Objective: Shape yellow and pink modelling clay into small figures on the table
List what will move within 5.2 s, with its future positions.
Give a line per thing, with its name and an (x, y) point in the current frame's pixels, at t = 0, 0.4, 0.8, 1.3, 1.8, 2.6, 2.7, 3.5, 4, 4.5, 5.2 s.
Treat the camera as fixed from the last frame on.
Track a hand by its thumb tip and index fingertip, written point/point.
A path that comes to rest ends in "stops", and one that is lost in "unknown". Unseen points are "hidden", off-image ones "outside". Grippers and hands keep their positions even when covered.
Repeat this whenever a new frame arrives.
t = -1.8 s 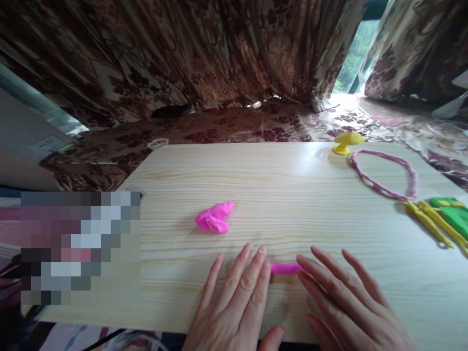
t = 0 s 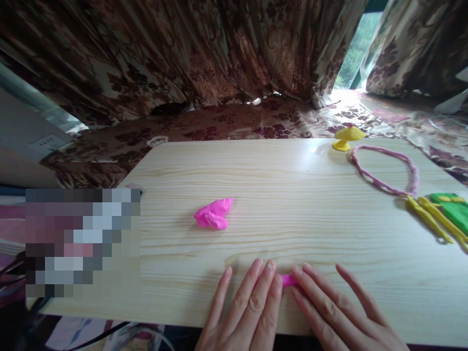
pink clay roll: (287, 280) (287, 285) (285, 276) (283, 266) (282, 253) hidden hidden hidden hidden (250, 235) (294, 225)
left hand: (270, 322)/(283, 286) (274, 320)/(285, 279) (278, 321)/(284, 274) (282, 317)/(281, 263) (262, 288)/(259, 237) (199, 288)/(205, 246) (195, 289)/(201, 248) (192, 291)/(197, 248) (196, 290)/(202, 248) (205, 287)/(210, 244) (276, 222)/(282, 225)
right hand: (307, 334)/(290, 294) (307, 342)/(288, 294) (308, 342)/(288, 291) (306, 348)/(292, 276) (315, 304)/(303, 246) (242, 300)/(233, 233) (243, 330)/(229, 253) (247, 302)/(236, 240) (246, 335)/(230, 260) (251, 281)/(241, 226) (322, 229)/(310, 229)

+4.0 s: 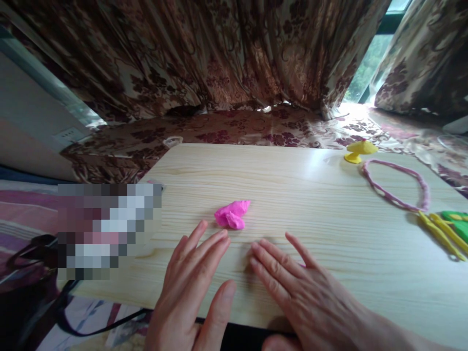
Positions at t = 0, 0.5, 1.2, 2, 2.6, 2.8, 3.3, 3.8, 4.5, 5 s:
pink clay roll: hidden (271, 235) (312, 228) (316, 259) (313, 245) (308, 247) (307, 247) (310, 243) (305, 270) (297, 268)
left hand: (226, 279)/(234, 241) (233, 277)/(241, 238) (295, 224)/(299, 227) (313, 261)/(317, 257) (316, 246)/(320, 241) (307, 242)/(318, 238) (309, 243)/(321, 249) (317, 244)/(329, 263) (313, 241)/(324, 263) (308, 241)/(306, 236)
right hand: (269, 325)/(252, 255) (273, 277)/(262, 225) (339, 234)/(327, 234) (335, 236)/(323, 230) (329, 238)/(315, 229) (334, 240)/(313, 226) (331, 244)/(308, 224) (332, 249)/(307, 230) (330, 262)/(304, 229) (335, 238)/(316, 207)

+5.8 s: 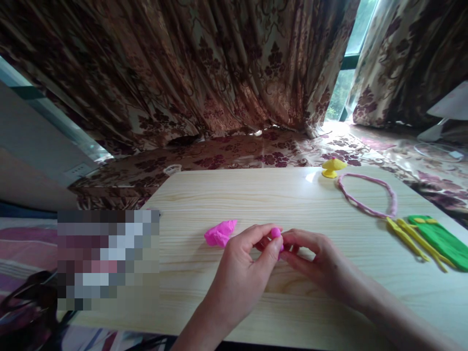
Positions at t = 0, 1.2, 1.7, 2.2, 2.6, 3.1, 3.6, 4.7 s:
pink clay roll: (278, 240) (265, 252) (270, 262) (274, 262) (274, 263) (270, 262) (269, 263) (266, 266)
left hand: (281, 240)/(287, 228) (257, 260)/(252, 251) (265, 273)/(266, 254) (266, 271)/(277, 257) (268, 273)/(276, 257) (267, 271)/(277, 256) (266, 270)/(276, 254) (265, 275)/(272, 263)
right hand: (285, 254)/(280, 256) (289, 258)/(279, 244) (288, 265)/(278, 258) (288, 270)/(278, 264) (288, 270)/(278, 248) (289, 269)/(280, 258) (290, 267)/(281, 258) (291, 271)/(278, 261)

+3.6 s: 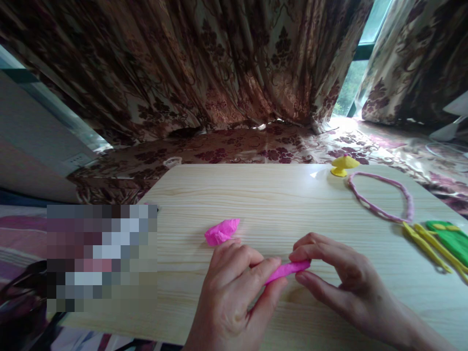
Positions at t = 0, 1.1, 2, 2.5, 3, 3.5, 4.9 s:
pink clay roll: (278, 273) (275, 275) (273, 271) (275, 276) (278, 262) (279, 271) (276, 262)
left hand: (275, 281)/(287, 263) (273, 285)/(281, 272) (269, 282)/(275, 273) (268, 284)/(277, 272) (257, 273)/(262, 257) (255, 284)/(261, 262) (252, 278)/(261, 265)
right hand: (302, 278)/(293, 268) (303, 282)/(289, 272) (303, 280)/(288, 255) (302, 284)/(285, 260) (292, 266)/(278, 261) (293, 275)/(285, 271) (292, 264)/(278, 253)

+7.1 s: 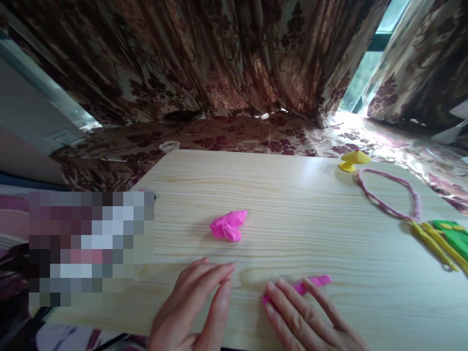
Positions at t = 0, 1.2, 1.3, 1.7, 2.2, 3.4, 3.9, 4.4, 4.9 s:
pink clay roll: (298, 289) (307, 263) (301, 263) (287, 272) (299, 268) (304, 263) (297, 270) (299, 276) (297, 261)
left hand: (224, 291)/(233, 274) (289, 264)/(295, 262) (283, 268)/(291, 257) (256, 283)/(272, 259) (296, 294)/(300, 262) (309, 297)/(304, 259) (294, 302)/(294, 266) (297, 304)/(294, 268) (292, 284)/(292, 255)
right hand: (287, 340)/(263, 308) (348, 278)/(328, 275) (345, 285)/(319, 265) (314, 306)/(298, 266) (324, 307)/(307, 267) (327, 295)/(310, 265) (319, 301)/(303, 271) (317, 307)/(301, 273) (316, 294)/(303, 261)

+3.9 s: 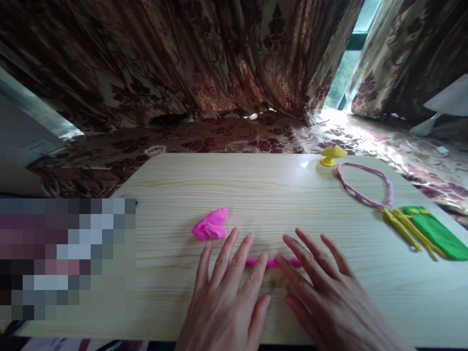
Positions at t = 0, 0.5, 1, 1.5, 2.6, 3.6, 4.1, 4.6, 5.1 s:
pink clay roll: (272, 262) (274, 268) (273, 254) (279, 262) (277, 261) (285, 275) (287, 277) stops
left hand: (268, 293)/(269, 259) (271, 295)/(270, 261) (266, 276)/(269, 249) (250, 266)/(261, 264) (268, 274)/(276, 259) (276, 278)/(285, 268) (280, 284)/(287, 271) stops
right hand: (292, 289)/(278, 263) (290, 295)/(276, 265) (290, 284)/(279, 254) (309, 265)/(300, 261) (313, 270)/(299, 250) (309, 283)/(291, 270) (310, 287)/(293, 273) (310, 292)/(292, 276) (310, 292)/(292, 278)

